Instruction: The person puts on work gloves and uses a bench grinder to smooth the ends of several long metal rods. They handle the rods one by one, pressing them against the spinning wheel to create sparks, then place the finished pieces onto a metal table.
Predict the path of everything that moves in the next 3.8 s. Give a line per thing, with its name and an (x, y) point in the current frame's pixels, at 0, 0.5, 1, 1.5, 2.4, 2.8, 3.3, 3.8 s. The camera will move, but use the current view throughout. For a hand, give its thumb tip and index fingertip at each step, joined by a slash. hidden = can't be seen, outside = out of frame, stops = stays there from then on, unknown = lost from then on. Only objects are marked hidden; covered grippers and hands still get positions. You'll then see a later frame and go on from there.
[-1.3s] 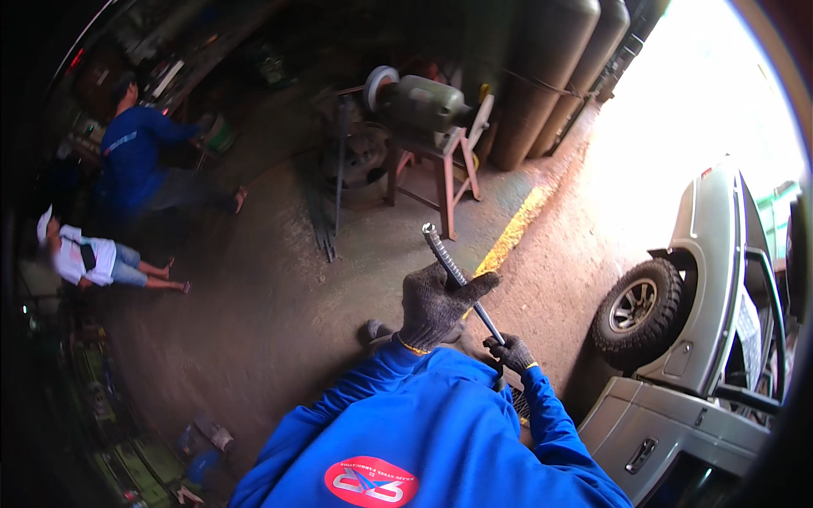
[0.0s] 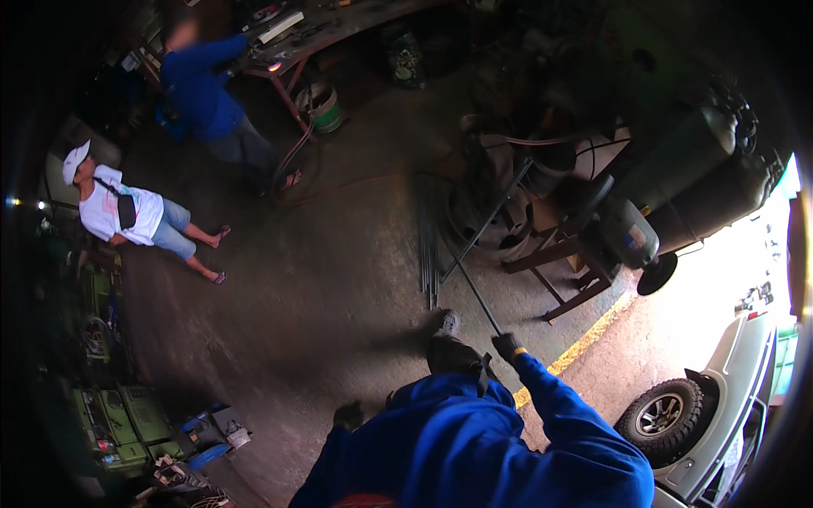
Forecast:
long ribbed steel rod: (475, 293) (444, 242) (433, 189) (431, 199) hidden hidden hidden hidden
left hand: (357, 402)/(363, 408) (344, 360)/(347, 366) (266, 279)/(265, 284) (260, 285)/(258, 284) (314, 188)/(314, 196) (340, 125)/(340, 131) (370, 79)/(369, 83) (372, 59)/(371, 63)
right hand: (489, 342)/(496, 343) (446, 275)/(448, 275) (431, 220)/(434, 227) (418, 234)/(445, 233) (427, 196)/(430, 202) (438, 135)/(440, 141) (429, 3)/(433, 5) outside

